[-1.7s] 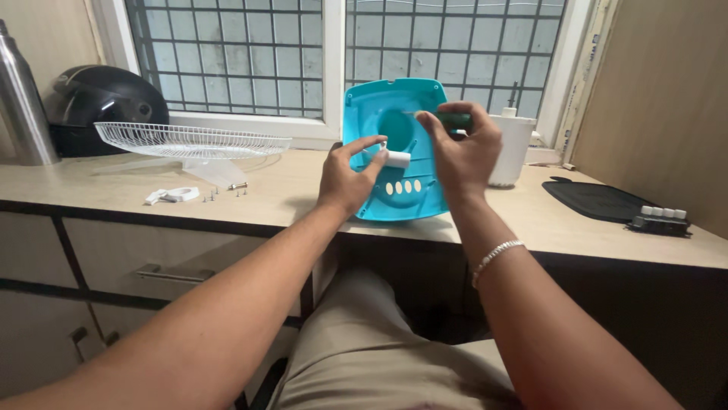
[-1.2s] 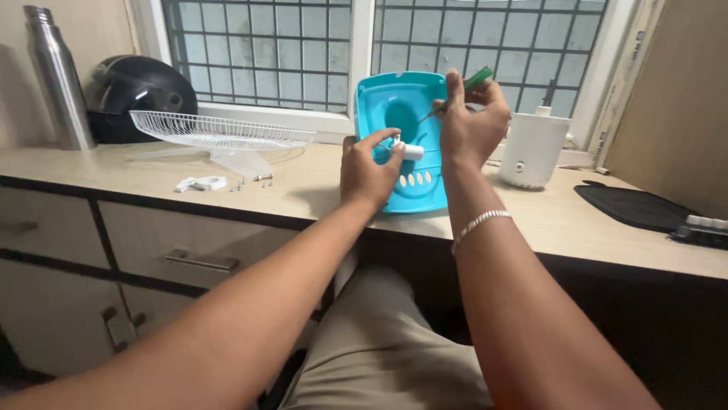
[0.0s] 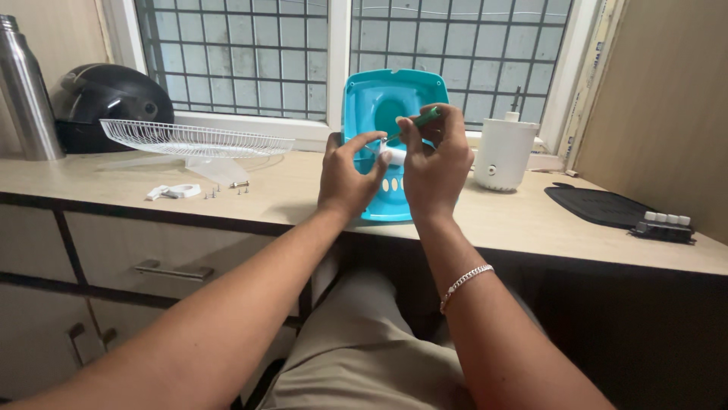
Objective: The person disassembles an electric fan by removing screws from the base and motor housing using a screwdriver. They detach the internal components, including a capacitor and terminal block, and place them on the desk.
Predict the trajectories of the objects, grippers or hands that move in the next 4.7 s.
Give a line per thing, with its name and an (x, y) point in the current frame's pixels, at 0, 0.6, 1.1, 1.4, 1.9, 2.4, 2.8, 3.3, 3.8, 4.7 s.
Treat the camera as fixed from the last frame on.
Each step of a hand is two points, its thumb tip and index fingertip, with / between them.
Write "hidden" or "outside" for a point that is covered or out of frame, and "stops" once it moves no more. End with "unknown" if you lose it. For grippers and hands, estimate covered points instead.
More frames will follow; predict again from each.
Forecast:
right hand: (402, 120)/(422, 116) (403, 115)/(422, 109) (402, 114)/(426, 119) (398, 114)/(426, 121) (391, 118)/(421, 120) (398, 123)/(410, 111) (403, 134)/(405, 109) (393, 124)/(408, 95) (399, 126)/(410, 97) (396, 124)/(407, 83)

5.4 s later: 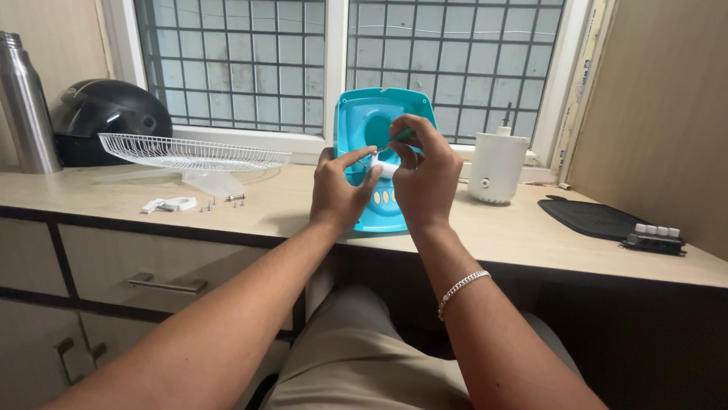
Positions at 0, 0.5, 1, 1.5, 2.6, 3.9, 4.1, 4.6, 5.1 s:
teal plastic fan base with stand: (383, 158) (384, 158) (384, 159) (384, 159) (384, 158) (388, 159) (388, 163) (393, 164) (397, 165)
green screwdriver: (402, 137) (403, 132) (401, 133) (404, 127) (399, 129) (437, 126) (429, 145) (418, 169) (420, 167)
right hand: (401, 145)/(396, 124) (395, 135)/(403, 99) (399, 138)/(395, 98) (398, 133)/(406, 102) (388, 130)/(392, 105) (428, 134)/(435, 106) (417, 142)/(418, 136) (398, 170)/(409, 158) (398, 164)/(413, 154)

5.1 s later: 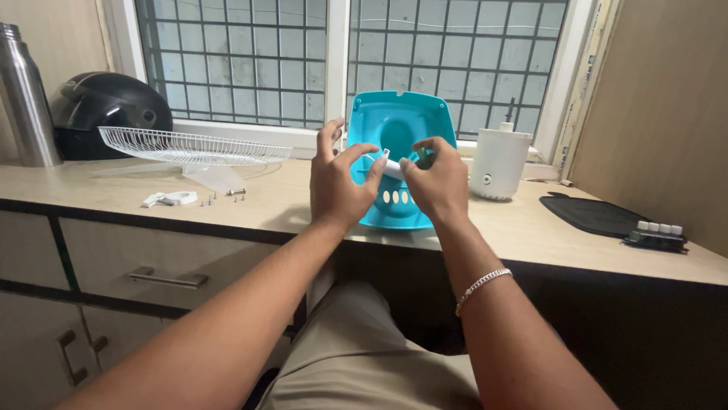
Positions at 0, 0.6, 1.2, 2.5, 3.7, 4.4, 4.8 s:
green screwdriver: (424, 161) (496, 161) (485, 152) (459, 155) (427, 172) (425, 150) (422, 150)
white cylindrical capacitor: (392, 169) (401, 169) (408, 166) (409, 164) (412, 217) stops
small metal screw: hidden hidden hidden hidden hidden (395, 128) (409, 136)
left hand: (383, 162)/(375, 152) (392, 152)/(389, 142) (398, 154)/(396, 153) (408, 156)/(390, 148) (404, 154)/(391, 147) (401, 128)/(396, 139) (410, 138)/(406, 145)
right hand: (402, 157)/(417, 147) (528, 122)/(484, 151) (510, 109)/(471, 138) (475, 107)/(450, 138) (441, 123)/(426, 156) (401, 136)/(401, 150) (406, 146)/(413, 154)

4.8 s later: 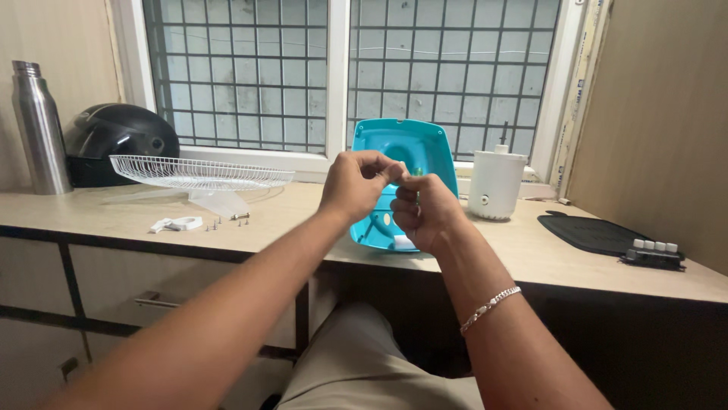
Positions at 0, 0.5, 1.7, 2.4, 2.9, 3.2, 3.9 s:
green screwdriver: (416, 177) (402, 177) hidden (334, 230) hidden hidden hidden
small metal screw: (400, 167) hidden hidden hidden hidden hidden (217, 227)
left hand: (403, 167)/(400, 173) (360, 171)/(358, 172) (265, 216)/(262, 215) (229, 216)/(225, 212) (233, 222)/(229, 218) (235, 224)/(230, 218) (329, 170)/(325, 173)
right hand: (401, 174)/(408, 181) (392, 157)/(377, 174) (314, 236)/(329, 235) (266, 236)/(266, 232) (265, 237)/(266, 233) (268, 237)/(268, 234) (326, 231)/(312, 223)

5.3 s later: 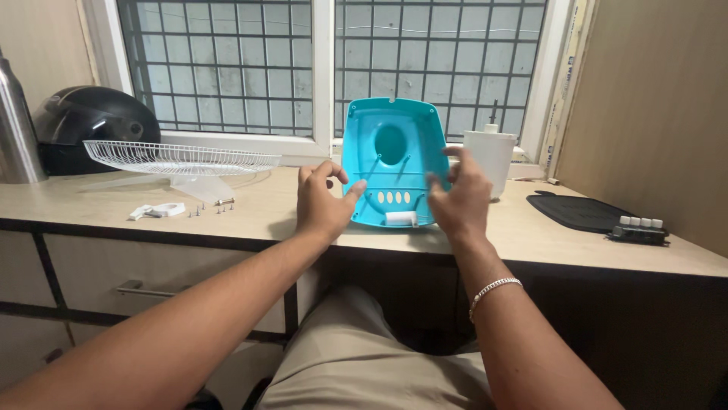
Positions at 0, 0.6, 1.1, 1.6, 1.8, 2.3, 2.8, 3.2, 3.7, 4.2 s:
white cylindrical capacitor: (399, 218) (399, 218) (390, 216) (389, 198) (401, 197) (584, 204) (585, 209) (585, 214) stops
left hand: (362, 188)/(342, 184) (400, 222)/(401, 201) (393, 225)/(393, 211) (393, 210)/(393, 191) (403, 215)/(397, 186) (406, 226)/(393, 203) (405, 223)/(391, 199) (389, 194)/(368, 174) (344, 175)/(326, 156) (345, 175)/(328, 150)
right hand: (428, 174)/(440, 161) (435, 186)/(445, 184) (412, 220)/(418, 214) (410, 195)/(409, 196) (427, 185)/(424, 188) (601, 207)/(606, 210) (596, 217)/(601, 221) (546, 199)/(547, 193) (439, 176)/(436, 196) (454, 166)/(443, 186)

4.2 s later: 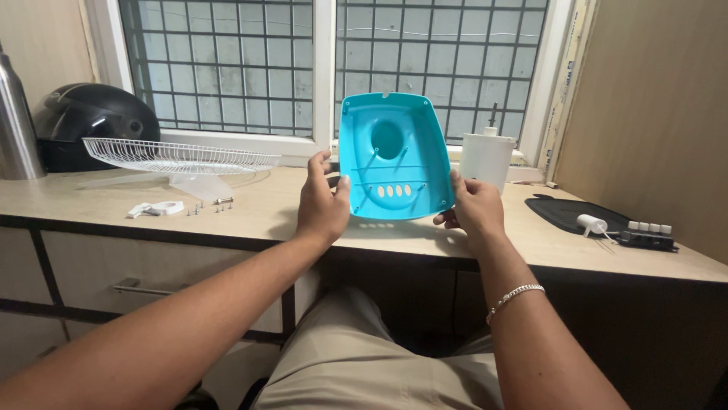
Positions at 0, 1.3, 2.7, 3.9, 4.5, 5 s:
teal plastic fan base with stand: (394, 156) (423, 122) (372, 144) (360, 170) (323, 172) (335, 158)
left hand: (345, 178)/(328, 152) (404, 170)/(395, 136) (376, 173)/(364, 155) (332, 197)/(353, 179) (298, 202)/(317, 187) (324, 168)/(337, 157)
right hand: (454, 170)/(443, 189) (417, 183)/(411, 181) (401, 177)/(402, 189) (413, 200)/(412, 206) (446, 189)/(449, 198) (485, 166)/(492, 178)

